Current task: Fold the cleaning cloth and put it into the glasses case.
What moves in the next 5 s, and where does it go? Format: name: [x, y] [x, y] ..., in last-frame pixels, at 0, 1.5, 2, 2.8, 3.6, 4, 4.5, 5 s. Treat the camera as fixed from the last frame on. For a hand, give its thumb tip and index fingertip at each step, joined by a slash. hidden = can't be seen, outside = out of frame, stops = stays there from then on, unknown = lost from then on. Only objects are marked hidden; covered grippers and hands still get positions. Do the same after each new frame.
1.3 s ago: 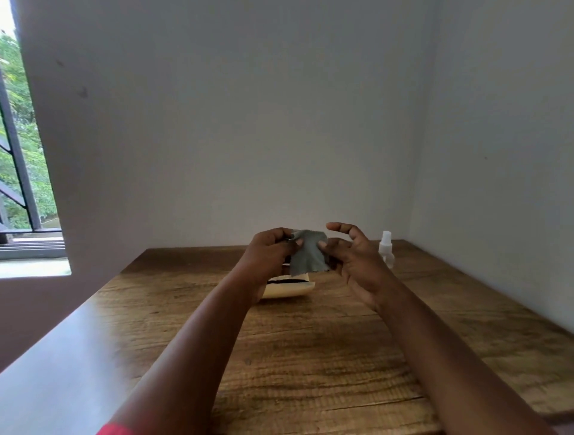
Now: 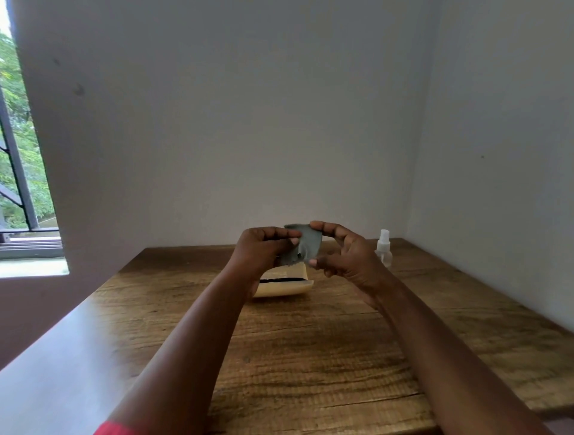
grey cleaning cloth: [303, 245] [311, 253] [309, 253] [309, 259] [306, 255] [309, 258] [311, 253] [304, 265]
left hand: [296, 242]/[299, 237] [297, 243]/[296, 216] [288, 245]/[298, 239] [305, 249]/[305, 246] [292, 255]/[296, 247] [301, 254]/[296, 249] [274, 241]/[268, 234] [251, 268]/[259, 257]
right hand: [308, 262]/[310, 226] [327, 241]/[327, 219] [324, 248]/[317, 243] [319, 246]/[314, 245] [322, 255]/[315, 250] [317, 243]/[316, 255] [320, 252]/[318, 254] [313, 258]/[309, 260]

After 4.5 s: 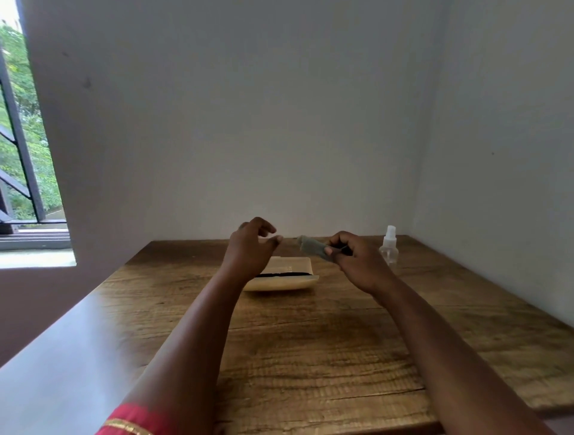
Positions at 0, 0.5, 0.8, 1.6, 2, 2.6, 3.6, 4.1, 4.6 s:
grey cleaning cloth: [317, 248] [310, 260] [302, 264] [283, 277] [278, 279] [289, 277] hidden hidden hidden
translucent cream glasses case: [282, 275] [280, 276] [280, 280] [275, 284] [273, 284] [278, 284] [290, 282] [299, 289] [299, 288]
small clear spray bottle: [389, 249] [389, 249] [389, 249] [389, 249] [389, 249] [389, 249] [389, 249] [389, 245] [345, 263]
left hand: [280, 235]/[274, 229] [257, 262]/[265, 251] [256, 259]/[268, 245] [256, 257]/[270, 246] [256, 256]/[271, 246] [285, 254]/[278, 251] [293, 295]/[291, 271] [293, 301]/[297, 272] [295, 299]/[297, 268]
right hand: [326, 247]/[324, 249] [319, 253]/[315, 255] [314, 254]/[309, 257] [292, 263]/[294, 262] [294, 276]/[278, 274] [284, 305]/[292, 245] [293, 282]/[295, 264] [370, 255]/[405, 217] [329, 261]/[346, 221]

